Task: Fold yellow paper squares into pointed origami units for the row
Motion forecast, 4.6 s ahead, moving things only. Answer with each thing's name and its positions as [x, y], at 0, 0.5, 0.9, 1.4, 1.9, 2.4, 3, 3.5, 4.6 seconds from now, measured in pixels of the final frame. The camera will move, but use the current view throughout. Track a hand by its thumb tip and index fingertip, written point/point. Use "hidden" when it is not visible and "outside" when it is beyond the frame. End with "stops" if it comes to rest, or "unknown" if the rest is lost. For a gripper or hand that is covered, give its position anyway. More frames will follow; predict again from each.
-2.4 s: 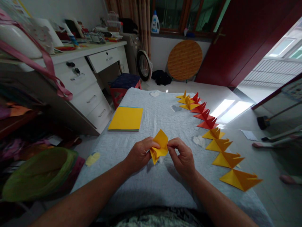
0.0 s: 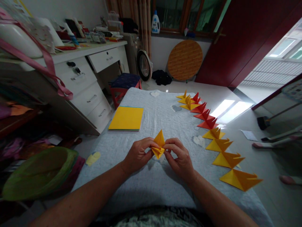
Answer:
partly folded yellow origami paper: [159, 145] [159, 146] [159, 146] [160, 148] [160, 146] [160, 145] [162, 154] [162, 152] [160, 150]
left hand: [157, 149]/[159, 150] [158, 151]/[162, 151] [158, 151]/[162, 151] [159, 151]/[162, 152] [158, 149]/[161, 151] [160, 151]/[160, 153] [164, 159]/[161, 162] [164, 157]/[161, 159] [163, 155]/[161, 156]
right hand: [166, 151]/[162, 149] [166, 151]/[162, 150] [165, 152]/[160, 150] [165, 153]/[160, 152] [169, 155]/[163, 155] [164, 149]/[163, 153] [166, 146]/[169, 151] [169, 144]/[165, 148] [165, 148]/[163, 151]

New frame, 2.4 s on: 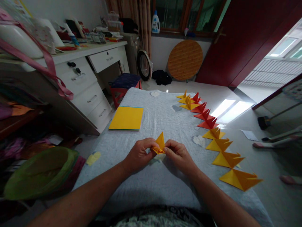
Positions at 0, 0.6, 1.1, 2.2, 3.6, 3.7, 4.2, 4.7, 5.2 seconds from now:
partly folded yellow origami paper: [159, 144] [162, 154] [162, 152] [160, 150] [161, 152] stops
left hand: [160, 151]/[160, 153] [164, 158]/[161, 161] [164, 156]/[161, 159] [163, 154]/[161, 155] [164, 158]/[159, 159] [163, 157]/[161, 158] [164, 159]/[161, 160] [164, 158]/[163, 153] [163, 160]/[163, 146]
right hand: [163, 149]/[163, 153] [165, 146]/[169, 151] [169, 143]/[165, 148] [165, 148]/[163, 150] stops

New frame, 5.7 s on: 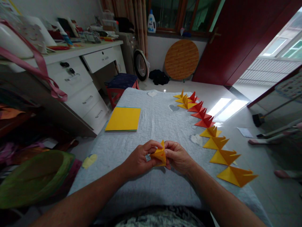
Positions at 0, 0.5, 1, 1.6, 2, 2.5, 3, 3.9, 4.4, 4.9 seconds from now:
left hand: [161, 162]/[163, 150] [160, 161]/[161, 150] [159, 160]/[161, 151] [160, 159]/[159, 151] [159, 156]/[158, 150] [159, 153]/[157, 153] [158, 153]/[158, 155] [162, 155]/[160, 143] [163, 158]/[162, 160] [164, 160]/[162, 162]

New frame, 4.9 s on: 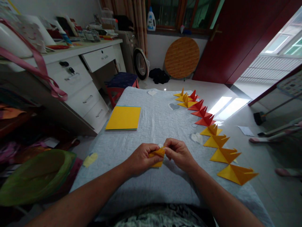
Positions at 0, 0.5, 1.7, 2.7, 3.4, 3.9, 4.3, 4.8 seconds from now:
partly folded yellow origami paper: [159, 156] [159, 155] [156, 152] [161, 150] [159, 136] [160, 140] stops
left hand: [164, 158]/[162, 160] [163, 158]/[160, 161] [164, 151]/[161, 154] [162, 150]/[158, 157] [161, 145]/[160, 144] [160, 150]/[159, 152] stops
right hand: [162, 149]/[166, 153] [167, 142]/[169, 149] [159, 149]/[161, 147] [167, 138]/[169, 146] [157, 142]/[154, 143] [162, 136]/[166, 141] [168, 131]/[169, 136] [163, 134]/[164, 140]

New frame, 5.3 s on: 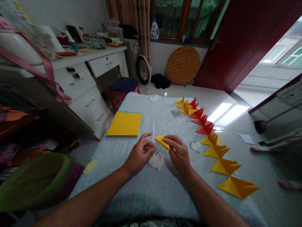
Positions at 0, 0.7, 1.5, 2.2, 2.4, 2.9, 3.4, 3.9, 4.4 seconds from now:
partly folded yellow origami paper: [162, 142] [157, 149] [158, 149] [158, 147] [158, 146] [158, 146] [157, 147] [154, 140] [156, 149]
left hand: [157, 148]/[153, 134] [154, 152]/[159, 147] [154, 143]/[156, 145] [155, 143]/[155, 144] [155, 149]/[157, 146] [151, 149]/[152, 149] [155, 144]/[157, 145] [158, 146]/[159, 140] [152, 146]/[157, 137]
right hand: [168, 144]/[161, 140] [164, 149]/[158, 147] [163, 143]/[161, 145] [162, 150]/[156, 147] [161, 151]/[156, 148] [168, 150]/[163, 151] [162, 148]/[160, 146] [161, 153]/[155, 143] [163, 149]/[157, 150]

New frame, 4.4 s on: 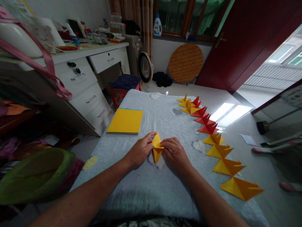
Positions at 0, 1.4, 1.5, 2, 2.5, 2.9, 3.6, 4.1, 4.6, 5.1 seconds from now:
left hand: [153, 144]/[158, 135] [152, 146]/[154, 148] [152, 149]/[153, 150] [148, 154]/[152, 148] [148, 154]/[151, 151] [144, 148]/[150, 143] [151, 146]/[153, 147] [153, 140]/[151, 142] [153, 141]/[152, 138] [153, 147]/[150, 132]
right hand: [164, 147]/[158, 148] [161, 150]/[156, 151] [160, 152]/[155, 150] [158, 155]/[153, 149] [164, 152]/[160, 153] [167, 148]/[162, 145] [163, 148]/[160, 148] [166, 146]/[162, 142] [167, 147]/[165, 143] [167, 145]/[166, 142]

